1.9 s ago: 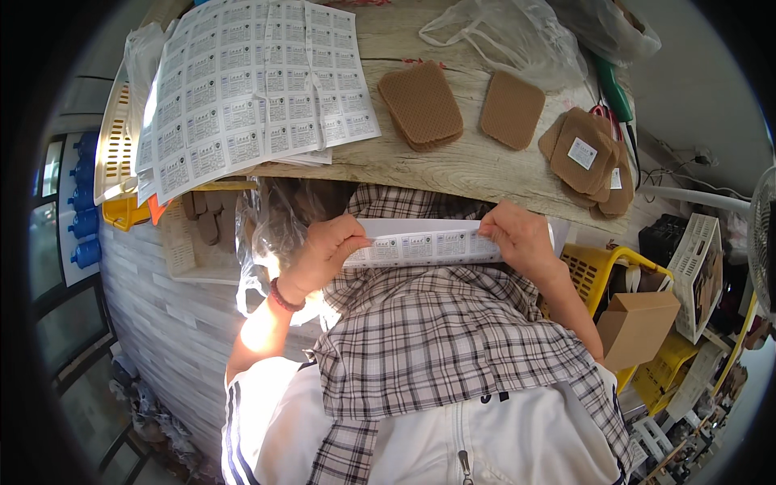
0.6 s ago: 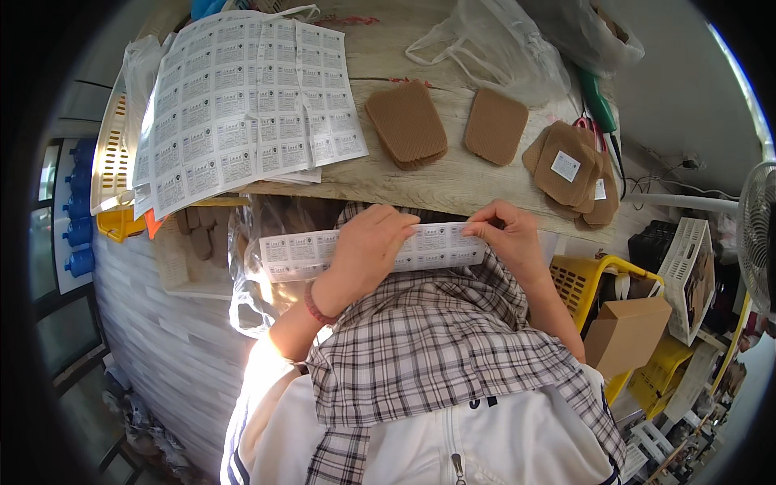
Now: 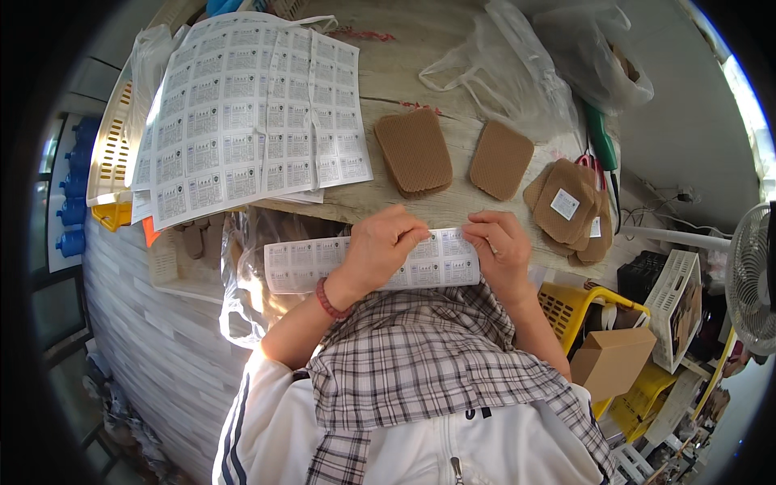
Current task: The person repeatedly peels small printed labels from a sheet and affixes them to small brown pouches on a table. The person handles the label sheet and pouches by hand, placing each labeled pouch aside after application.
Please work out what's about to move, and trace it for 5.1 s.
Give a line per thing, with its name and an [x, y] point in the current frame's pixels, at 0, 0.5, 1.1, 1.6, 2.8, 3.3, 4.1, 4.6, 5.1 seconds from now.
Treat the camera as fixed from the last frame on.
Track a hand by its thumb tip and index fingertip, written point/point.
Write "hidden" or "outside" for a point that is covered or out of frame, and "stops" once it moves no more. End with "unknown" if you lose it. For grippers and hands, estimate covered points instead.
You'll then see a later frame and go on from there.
white printed label sheet: [373, 262] [368, 256] [357, 252] [356, 248] stops
small white printed label: [451, 241] [451, 237] [479, 184] [429, 151] [426, 155] [428, 155] [425, 153] stops
left hand: [423, 234]/[422, 231] [422, 226]/[418, 225] [414, 222]/[408, 220] [417, 214]/[411, 207] [410, 213]/[413, 201] [409, 212]/[410, 204] stops
right hand: [469, 234]/[470, 225] [462, 228]/[468, 220] [490, 171]/[491, 170] [433, 135]/[436, 135] [432, 136]/[435, 135] [434, 134]/[436, 135] [431, 135]/[434, 134] [431, 137]/[433, 132] [432, 137]/[428, 123]

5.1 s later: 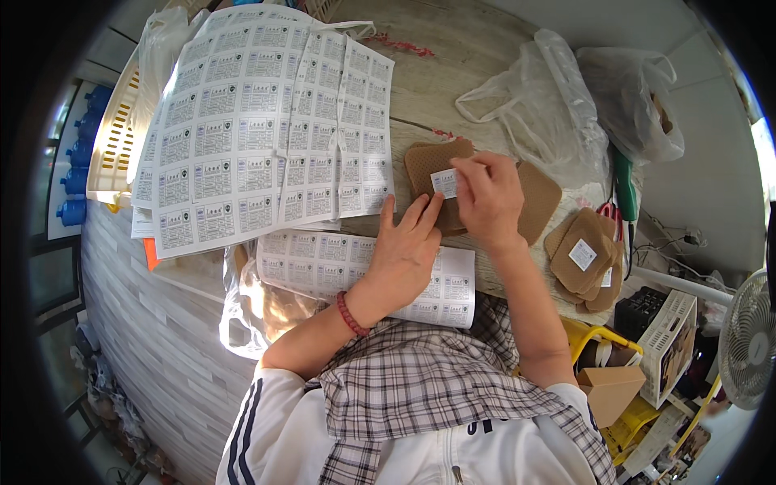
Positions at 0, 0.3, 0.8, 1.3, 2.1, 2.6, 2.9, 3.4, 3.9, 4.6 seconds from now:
white printed label sheet: [366, 276] [365, 276] [367, 277] [381, 284] [387, 283] stops
brown mesh pouch: [443, 186] [447, 186] [470, 187] [583, 251] stops
small white printed label: [447, 183] [450, 183] [473, 185] [516, 208] [583, 250] stops
small white printed label: hidden hidden hidden hidden [451, 275] [454, 187] [452, 188] stops
left hand: [431, 247]/[427, 241] [426, 247]/[426, 241] [434, 254]/[426, 251] [444, 256]/[438, 255] [421, 251]/[416, 251] [428, 249]/[428, 241] stops
right hand: [463, 172]/[461, 157] [468, 163]/[470, 149] [506, 181]/[510, 177] [557, 252]/[570, 234] [467, 291]/[471, 292] [469, 183]/[468, 184] [464, 182]/[465, 183] [463, 183]/[464, 182] [462, 186]/[466, 165] [471, 174]/[473, 172]

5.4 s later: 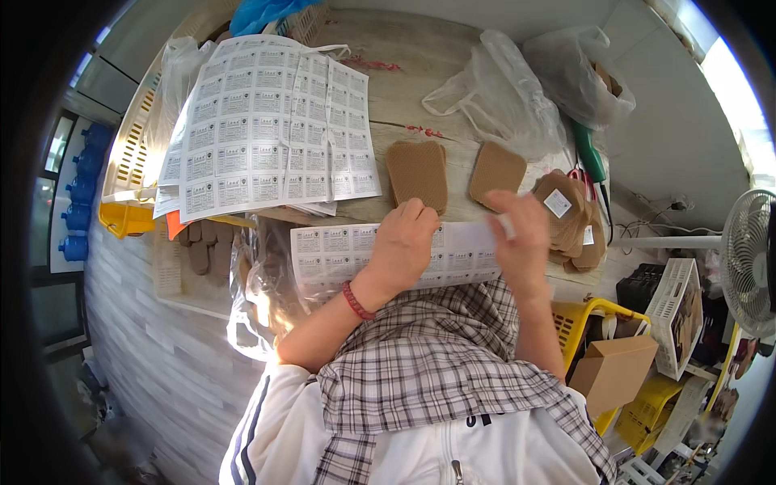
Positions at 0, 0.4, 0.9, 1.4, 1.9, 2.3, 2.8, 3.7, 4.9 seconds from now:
small white printed label: hidden [426, 244] [432, 240] [430, 178] stops
left hand: [432, 227]/[433, 225] [402, 233]/[401, 232] [403, 224]/[402, 226] stops
right hand: [494, 218]/[496, 199] [445, 236]/[446, 230] [447, 242]/[451, 242] [440, 165]/[441, 165] [437, 166]/[440, 165] [436, 166]/[439, 164] [438, 165]/[440, 164] [436, 164]/[439, 164] [440, 160]/[438, 151]

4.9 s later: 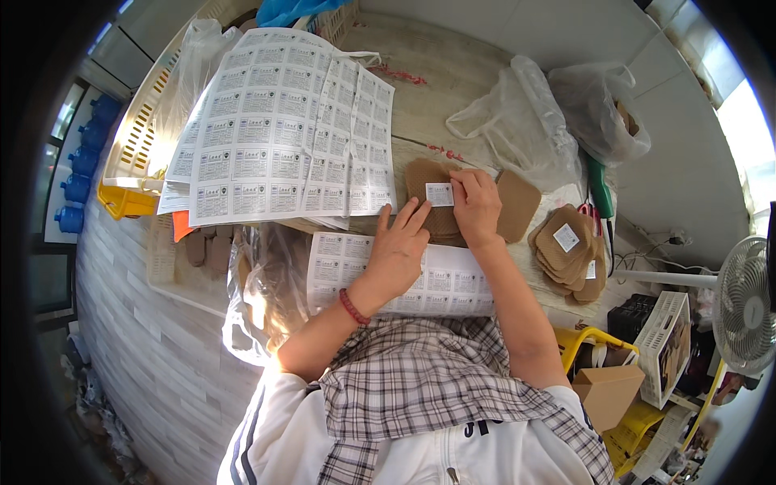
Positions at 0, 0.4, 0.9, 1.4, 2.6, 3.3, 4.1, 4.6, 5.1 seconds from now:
white printed label sheet: [406, 275] [409, 278] [409, 281] [420, 287] [417, 276] [416, 271] [419, 273] [420, 274] [424, 281]
brown mesh pouch: [438, 196] [440, 195] [522, 189] [567, 236] stops
small white printed label: [439, 194] [440, 193] [526, 189] [568, 236] stops
left hand: [416, 245]/[417, 248] [421, 244]/[418, 247] [416, 241]/[418, 241] [430, 249]/[434, 247] [415, 244]/[423, 238] [418, 243]/[424, 233] [412, 244]/[421, 236] stops
right hand: [455, 182]/[454, 173] [457, 180]/[459, 174] [548, 188]/[550, 180] [451, 258]/[453, 247] [459, 189]/[459, 190] [450, 187]/[451, 188] [450, 188]/[452, 187] [450, 189]/[453, 172] [462, 184]/[463, 178]

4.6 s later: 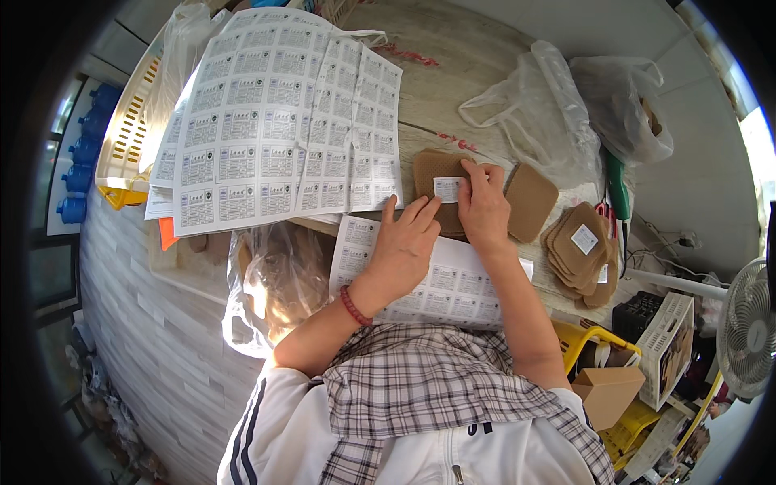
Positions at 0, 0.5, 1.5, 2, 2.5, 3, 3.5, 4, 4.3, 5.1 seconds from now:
white printed label sheet: [427, 275] [430, 284] [461, 303] [467, 291] [459, 323] stops
brown mesh pouch: [445, 192] [452, 185] [585, 245] [578, 237] [570, 240] [469, 255] [472, 256] [471, 259] [464, 251] [461, 254]
small white printed label: [449, 189] [454, 183] [585, 245] [579, 237] [571, 240] [475, 253] [476, 254] [475, 260] [469, 273] [473, 254]
left hand: [422, 241]/[429, 234] [421, 238]/[425, 236] [417, 259]/[414, 255] [424, 251]/[427, 240] [474, 227]/[491, 210] [454, 210]/[479, 211] [450, 206]/[478, 208] [464, 218]/[481, 212] [457, 208]/[475, 208] [451, 203]/[475, 210]
right hand: [462, 181]/[466, 163] [475, 176]/[477, 170] [453, 267]/[456, 259] [594, 231]/[600, 228] [592, 228]/[593, 221] [507, 244]/[515, 234] [500, 250]/[514, 236] [486, 249]/[495, 247] [483, 278]/[485, 281] [488, 241]/[491, 240]

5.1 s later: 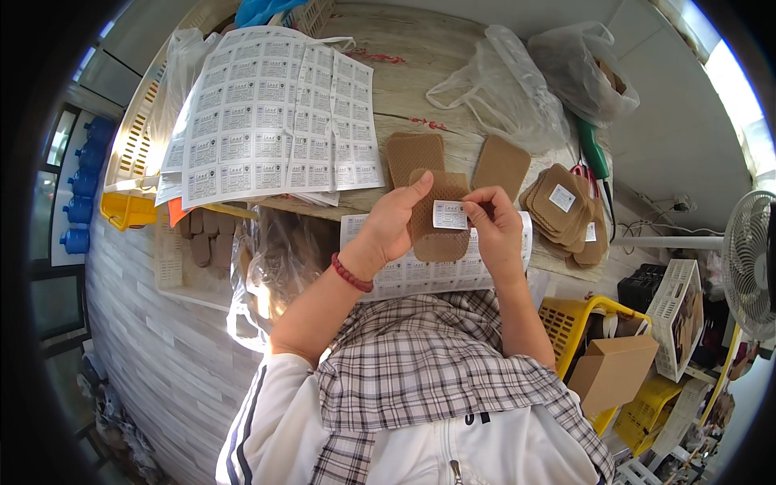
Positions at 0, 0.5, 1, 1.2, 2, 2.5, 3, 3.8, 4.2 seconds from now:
white printed label sheet: [433, 267] [433, 267] [433, 267] [433, 267] [433, 267] [433, 267] [435, 252] [435, 252] [431, 248]
brown mesh pouch: [439, 216] [439, 214] [444, 213] [445, 215] [463, 211] [482, 220] [556, 198] stops
small white printed label: [450, 215] [448, 213] [449, 211] [450, 213] [467, 212] [486, 219] [557, 199] stops
small white printed label: hidden hidden hidden hidden hidden hidden [415, 223] [418, 232] [442, 235]
left hand: [423, 171]/[448, 178] [424, 172]/[447, 179] [445, 216]/[456, 184] [445, 222]/[456, 187] [450, 214]/[454, 205] [432, 205]/[443, 207] [385, 227]/[384, 214] [401, 230]/[403, 220] [396, 219]/[401, 215]
right hand: [464, 203]/[467, 202] [460, 204]/[465, 202] [462, 202]/[469, 193] [457, 203]/[484, 167] [470, 213]/[473, 203] [494, 213]/[494, 197] [535, 209]/[544, 200] [437, 230]/[436, 221] [453, 216]/[455, 213]

